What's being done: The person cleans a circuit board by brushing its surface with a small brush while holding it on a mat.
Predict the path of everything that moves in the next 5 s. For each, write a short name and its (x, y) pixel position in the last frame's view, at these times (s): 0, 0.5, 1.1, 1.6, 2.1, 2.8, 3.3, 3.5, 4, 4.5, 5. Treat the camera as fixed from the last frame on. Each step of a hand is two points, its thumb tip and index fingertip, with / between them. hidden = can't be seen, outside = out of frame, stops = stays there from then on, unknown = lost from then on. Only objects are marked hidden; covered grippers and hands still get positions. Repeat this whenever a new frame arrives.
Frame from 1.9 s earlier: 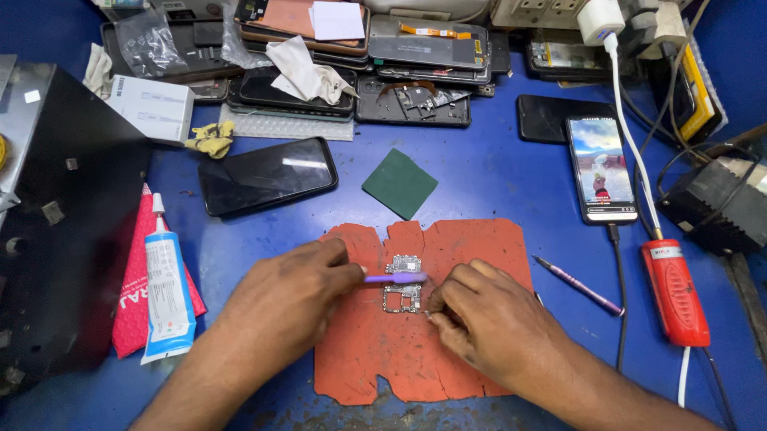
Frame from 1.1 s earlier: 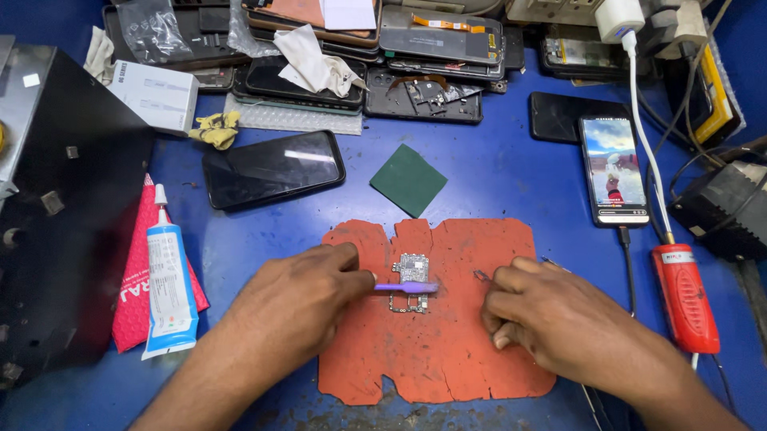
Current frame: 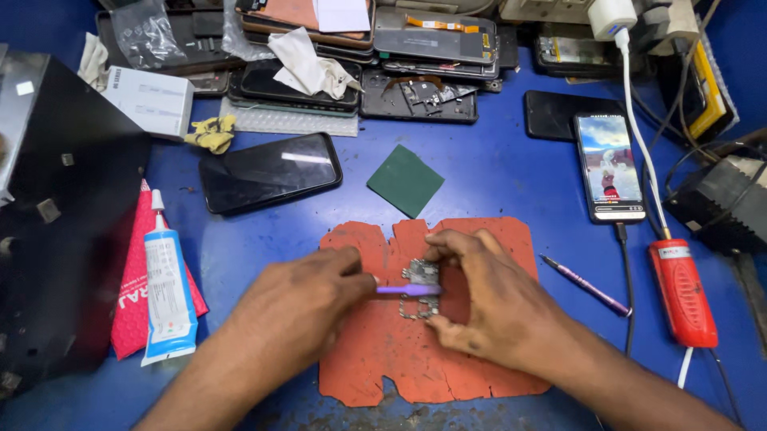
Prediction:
purple brush: (405, 290) (420, 288) (428, 291) (414, 288) (405, 286) (419, 286) (416, 287) (428, 293) stops
left hand: (338, 308)/(367, 289) (367, 307)/(382, 288) (371, 308)/(389, 293) (365, 299)/(369, 290) (361, 297)/(365, 288) (369, 302)/(377, 287) (373, 298)/(380, 285) (379, 311)/(388, 293) (376, 310)/(385, 297) (378, 310)/(386, 295) (377, 316)/(382, 300)
right hand: (436, 323)/(439, 236) (463, 339)/(458, 256) (465, 331)/(455, 250) (467, 330)/(458, 256) (499, 277)/(484, 269) (495, 274)/(485, 266) (495, 277)/(483, 264) (496, 277)/(486, 265) (615, 203)/(605, 182) (579, 214)/(562, 195) (519, 279)/(500, 268)

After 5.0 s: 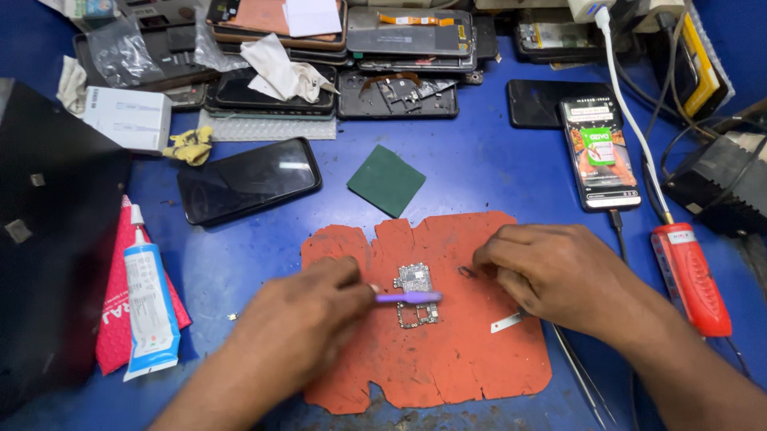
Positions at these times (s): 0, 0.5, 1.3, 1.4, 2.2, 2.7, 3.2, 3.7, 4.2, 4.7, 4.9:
purple brush: (405, 298) (405, 291) (405, 290) (395, 285) (406, 294) (406, 290) (408, 299) (403, 298) (395, 288) (400, 296) (416, 308)
left hand: (357, 321)/(362, 305) (355, 315)/(361, 300) (356, 314)/(359, 299) (349, 305)/(344, 298) (357, 321)/(367, 304) (355, 315)/(360, 306) (362, 325)/(367, 308) (354, 322)/(361, 304) (346, 309)/(348, 296) (352, 316)/(352, 305) (369, 333)/(371, 313)
right hand: (502, 271)/(481, 262) (521, 232)/(503, 216) (506, 290)/(496, 283) (509, 285)/(498, 281) (517, 264)/(497, 257) (512, 265)/(493, 258) (504, 270)/(484, 260) stops

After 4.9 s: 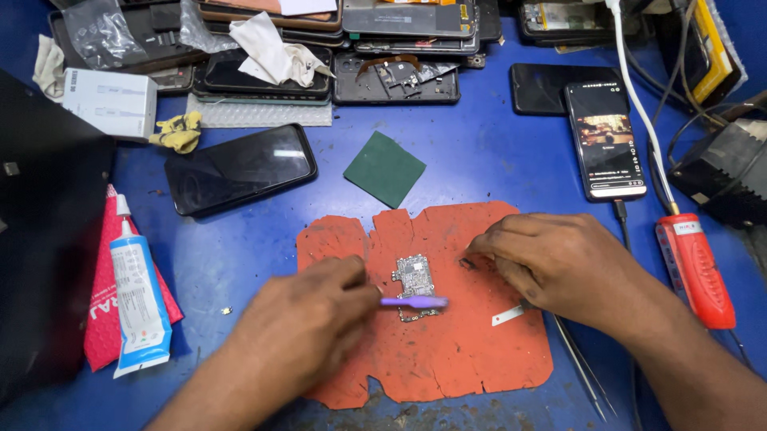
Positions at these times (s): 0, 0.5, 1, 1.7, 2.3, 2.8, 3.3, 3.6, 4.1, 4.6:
purple brush: (411, 302) (412, 300) (408, 294) (419, 268) (435, 239) (453, 271) (443, 287) (437, 278) (440, 288) (413, 305)
small circuit board: (416, 286) (416, 286) (416, 286) (416, 286) (401, 283) (411, 303) (411, 313) (395, 324) (394, 347) (387, 328)
left hand: (363, 328)/(365, 307) (362, 329)/(367, 308) (356, 324)/(360, 305) (384, 303)/(387, 288) (396, 323)/(378, 246) (402, 347)/(409, 270) (399, 353)/(408, 273) (388, 355)/(399, 275) (395, 365)/(400, 282) (388, 358)/(385, 277)
right hand: (497, 264)/(479, 253) (496, 262)/(479, 252) (493, 262)/(475, 253) (469, 274)/(453, 254) (497, 245)/(479, 230) (499, 251)/(489, 249) (486, 268)/(479, 262) (475, 258)/(474, 254) (482, 277)/(469, 273) (480, 287)/(450, 284)

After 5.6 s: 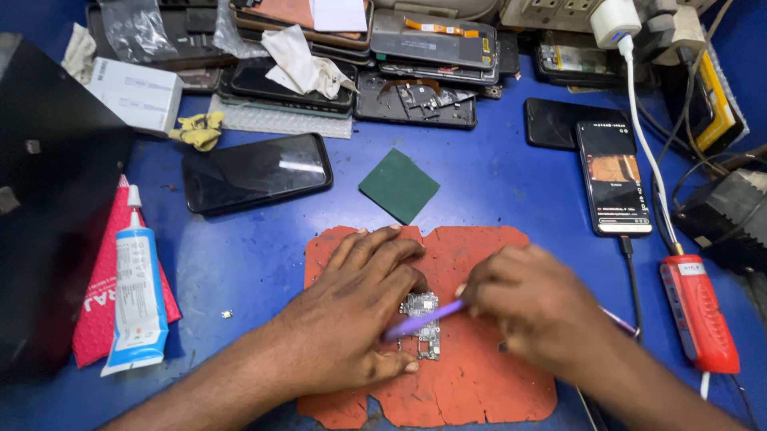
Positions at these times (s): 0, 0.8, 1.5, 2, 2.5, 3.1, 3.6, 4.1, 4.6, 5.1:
purple brush: (428, 318) (439, 311) (438, 317) (450, 297) (457, 288) (437, 317) (442, 301) (450, 292) (457, 291) (452, 299)
right hand: (510, 304)/(488, 301) (509, 309)/(483, 302) (519, 298)/(494, 291) (510, 284)/(494, 276) (518, 285)/(500, 277) (516, 301)/(494, 295) (516, 287)/(493, 282) (516, 285)/(502, 281) (522, 291)/(496, 283) (513, 307)/(492, 295)

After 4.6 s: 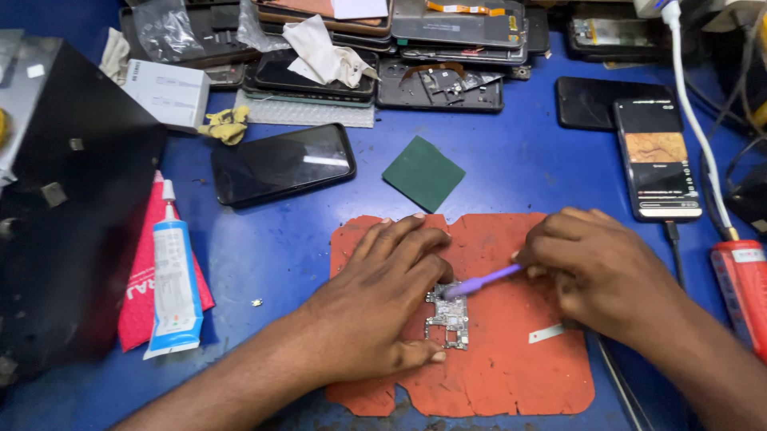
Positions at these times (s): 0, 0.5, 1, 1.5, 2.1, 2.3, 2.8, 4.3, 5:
purple brush: (483, 281) (478, 289) (475, 303) (487, 296) (494, 293) (498, 292) (496, 301) (454, 307) (449, 303)
right hand: (552, 283)/(524, 274) (542, 299)/(520, 286) (536, 309)/(514, 300) (558, 298)/(529, 289) (553, 267)/(533, 266) (543, 299)/(525, 283) (560, 294)/(535, 291) (530, 309)/(503, 293) (533, 310)/(512, 290)

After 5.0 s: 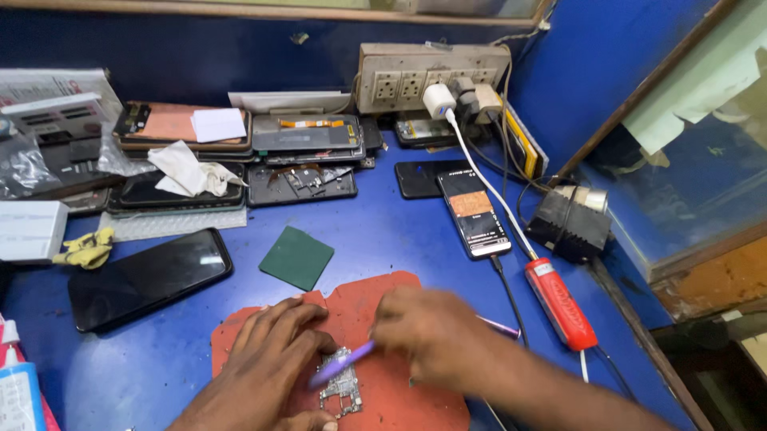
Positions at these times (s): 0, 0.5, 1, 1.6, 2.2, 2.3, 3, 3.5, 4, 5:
purple brush: (343, 363) (363, 341) (358, 342) (350, 368) (370, 337) (352, 369) (346, 373) (363, 374) (398, 348) (367, 338)
small circuit board: (340, 382) (344, 381) (341, 378) (339, 378) (341, 376) (341, 377) (341, 378) (355, 382) (363, 381) (337, 372)
left hand: (332, 421)/(324, 346) (333, 428)/(333, 344) (335, 428)/(331, 343) (338, 426)/(331, 340) (338, 428)/(332, 341) (340, 427)/(332, 339) (336, 422)/(329, 340) (350, 424)/(346, 342) (345, 408)/(358, 346) (326, 423)/(325, 338)
right hand: (413, 348)/(391, 335) (421, 325)/(400, 322) (414, 328)/(399, 322) (408, 344)/(386, 344) (418, 333)/(397, 329) (412, 344)/(387, 343) (416, 349)/(388, 340) (425, 368)/(406, 347) (458, 334)/(436, 327) (422, 316)/(397, 319)

